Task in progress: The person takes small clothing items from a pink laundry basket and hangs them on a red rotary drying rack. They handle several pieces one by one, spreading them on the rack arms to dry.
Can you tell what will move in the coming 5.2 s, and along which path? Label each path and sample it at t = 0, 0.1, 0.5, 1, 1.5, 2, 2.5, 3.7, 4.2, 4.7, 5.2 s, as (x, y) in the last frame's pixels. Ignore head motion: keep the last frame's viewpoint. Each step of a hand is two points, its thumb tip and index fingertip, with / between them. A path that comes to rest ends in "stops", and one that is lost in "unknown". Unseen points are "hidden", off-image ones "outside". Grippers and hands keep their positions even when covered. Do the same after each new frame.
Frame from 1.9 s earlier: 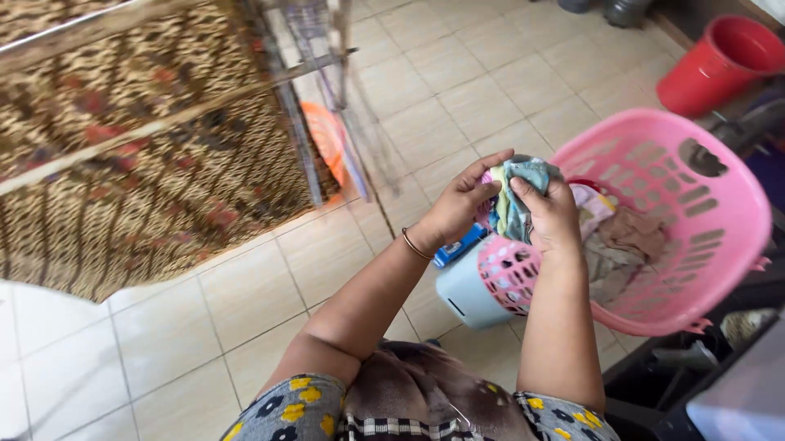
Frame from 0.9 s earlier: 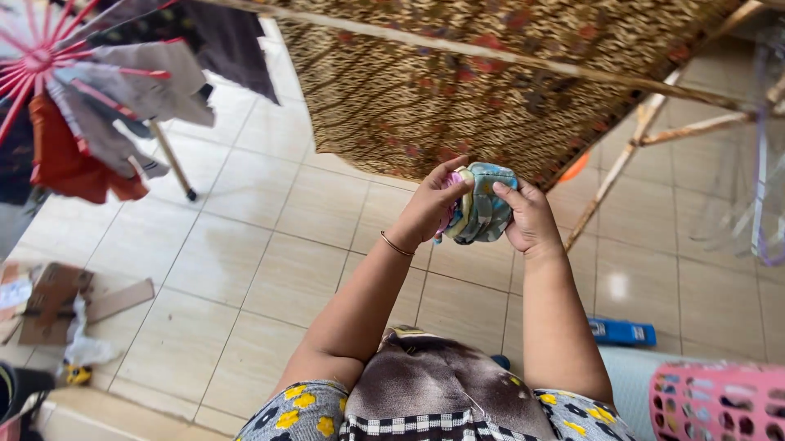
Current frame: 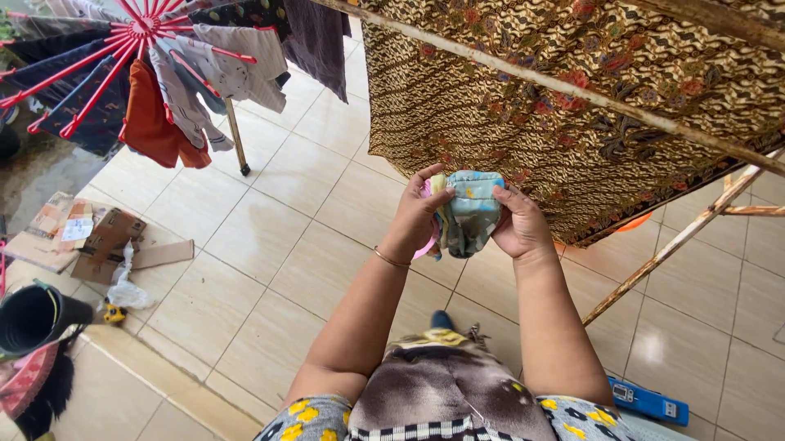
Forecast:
teal patterned small garment: (473, 211) (457, 197) (417, 127) (415, 127) (411, 187) (252, 307) outside outside outside outside outside
pale yellow small garment: (439, 202) (433, 198) (409, 160) (388, 158) (390, 183) (334, 231) (255, 278) (98, 285) (56, 225) (111, 199) (137, 187)
pink printed small garment: (427, 220) (421, 216) (398, 169) (382, 174) (385, 199) (335, 252) (258, 292) (85, 284) (47, 224) (109, 211) (131, 197)
left hand: (457, 193)/(439, 164) (449, 183)/(436, 162) (427, 148)/(409, 125) (404, 141)/(381, 126) (399, 165)/(381, 148) (333, 215)/(317, 196) (269, 260)/(244, 242) (97, 260)/(71, 250) (59, 207)/(47, 201) (121, 186)/(119, 175) (150, 174)/(155, 161)
right hand: (492, 184)/(493, 182) (488, 181)/(486, 177) (464, 143)/(460, 140) (443, 134)/(428, 132) (433, 154)/(417, 152) (378, 185)/(367, 178) (299, 231)/(288, 224) (139, 232)/(136, 226) (125, 196)/(123, 191) (172, 171)/(174, 166) (200, 160)/(204, 157)

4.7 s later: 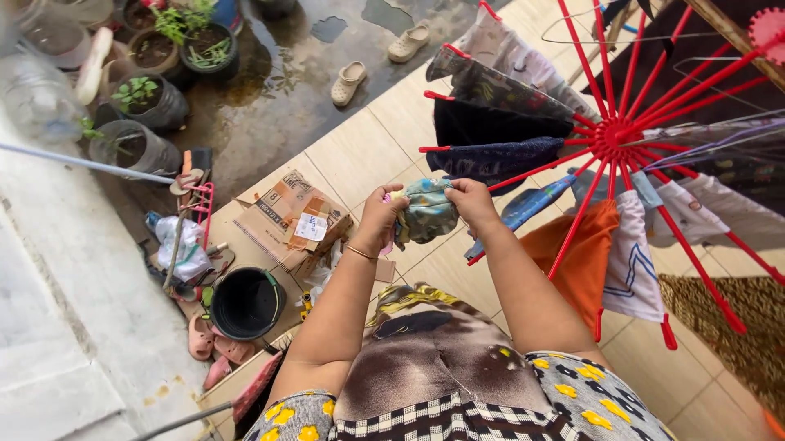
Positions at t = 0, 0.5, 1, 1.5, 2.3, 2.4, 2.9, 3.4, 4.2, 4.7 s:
teal patterned small garment: (428, 209) (474, 164) (628, 70) (633, 82) (775, 51) stops
pale yellow small garment: (400, 218) (436, 200) (511, 149) (524, 141) (537, 142) (541, 143) (528, 144) (575, 139) (617, 122) (617, 122)
pink printed small garment: (388, 227) (414, 217) (459, 178) (460, 157) (475, 182) (482, 178) (471, 172) (488, 174) (495, 168) (495, 173)
left hand: (412, 203)/(403, 186) (449, 198)/(447, 181) (481, 158)/(477, 140) (486, 145)/(476, 137) (482, 149)/(480, 131) (488, 149)/(485, 130) (485, 152)/(478, 136) (498, 159)/(488, 141) (494, 150)/(490, 124) (497, 162)/(489, 129)
right hand: (446, 189)/(444, 182) (479, 184)/(478, 179) (508, 151)/(507, 146) (548, 120)/(543, 115) (521, 142)/(515, 138) (502, 152)/(498, 148) (510, 147)/(512, 145) (581, 131)/(574, 122) (508, 153)/(507, 134) (506, 157)/(504, 150)

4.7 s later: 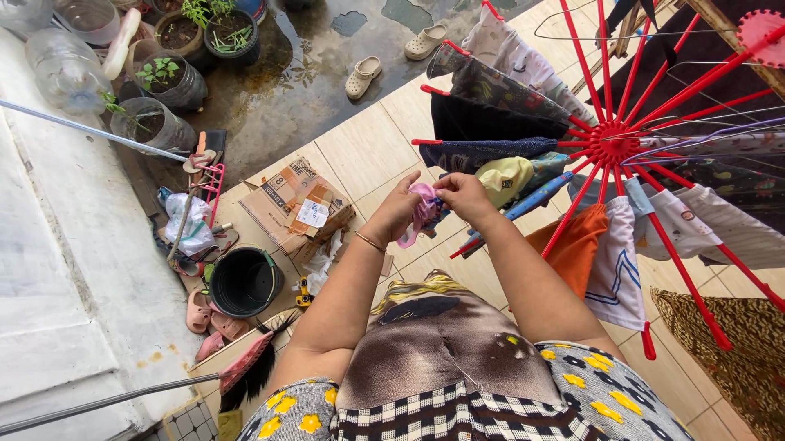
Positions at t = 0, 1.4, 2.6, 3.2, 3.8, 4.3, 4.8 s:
teal patterned small garment: (546, 168) (546, 168) (546, 168) (546, 168) (546, 168) (546, 168) (529, 180)
pale yellow small garment: (504, 179) (504, 179) (504, 179) (504, 179) (476, 195) stops
pink printed small garment: (422, 211) (451, 208) (449, 208) (462, 195) (449, 207) stops
red rotary drying rack: (611, 143) (607, 148) (597, 150) (590, 148) (587, 151) (578, 154) (576, 155)
left hand: (418, 202)/(415, 165) (419, 202)/(406, 191) (442, 211)/(440, 203) (449, 205)/(463, 178) (448, 207)/(464, 183) (446, 205)/(455, 189) (447, 209)/(459, 193)
right hand: (436, 193)/(435, 186) (452, 193)/(451, 195) (497, 191)/(504, 180) (489, 182)/(494, 177) (483, 193)/(488, 186) (541, 176)/(544, 171) (538, 170)/(537, 166)

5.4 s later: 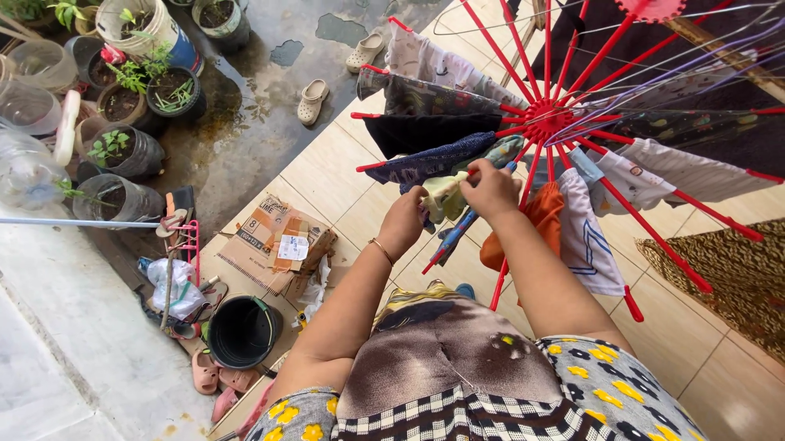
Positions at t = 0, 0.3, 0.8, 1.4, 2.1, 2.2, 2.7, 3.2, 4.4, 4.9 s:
pink printed small garment: (424, 214) (427, 221) (397, 235) (397, 235) (397, 235) (397, 235) (397, 235) (397, 235) hidden hidden
red rotary drying rack: (548, 120) (549, 123) (542, 112) (503, 103) (498, 114) (521, 82) (521, 82) (521, 82) hidden hidden
left hand: (426, 210)/(424, 194) (424, 211)/(428, 199) (448, 262)/(452, 235) (435, 255)/(432, 243) (496, 238)/(493, 222) (522, 238)/(519, 225) (722, 278)/(729, 271) outside outside outside
right hand: (460, 183)/(469, 169) (499, 163)/(504, 151) (476, 215)/(483, 193) (527, 230)/(531, 214) (620, 268)/(619, 251) (659, 285)/(657, 267) outside outside outside outside

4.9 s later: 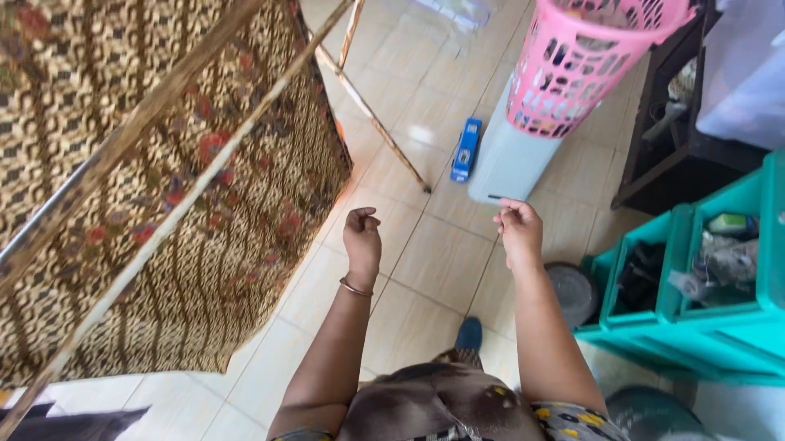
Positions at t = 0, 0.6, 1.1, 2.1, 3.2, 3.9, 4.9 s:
blue, yellow and white patterned garment: hidden hidden hidden (527, 98) (527, 98) (494, 155) (522, 62)
left hand: (369, 220)/(373, 211) (454, 164)/(458, 161) (475, 138)/(482, 136) (496, 98)/(502, 93) (490, 68)/(494, 60) (486, 98)/(489, 88) (503, 108)/(505, 94)
right hand: (504, 211)/(501, 201) (596, 168)/(593, 158) (613, 161)/(610, 151) (602, 104)/(599, 93) (520, 112)/(513, 111) (505, 174)/(501, 171) (526, 78)/(523, 70)

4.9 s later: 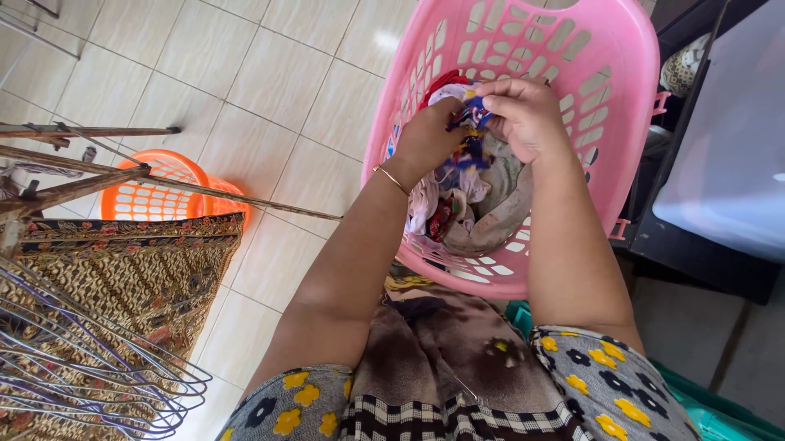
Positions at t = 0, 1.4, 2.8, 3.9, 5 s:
blue, yellow and white patterned garment: (471, 129) (479, 155) (493, 163) (431, 106) (427, 116)
red patterned small garment: (446, 216) (446, 216) (446, 216) (443, 224) (478, 121)
left hand: (457, 134)/(461, 113) (447, 115)/(447, 102) (475, 110)/(487, 134) (429, 82)/(436, 75) (444, 94)/(435, 92)
right hand: (487, 100)/(484, 89) (476, 151)/(479, 138) (494, 112)/(487, 77) (463, 226)/(446, 219) (509, 118)/(509, 104)

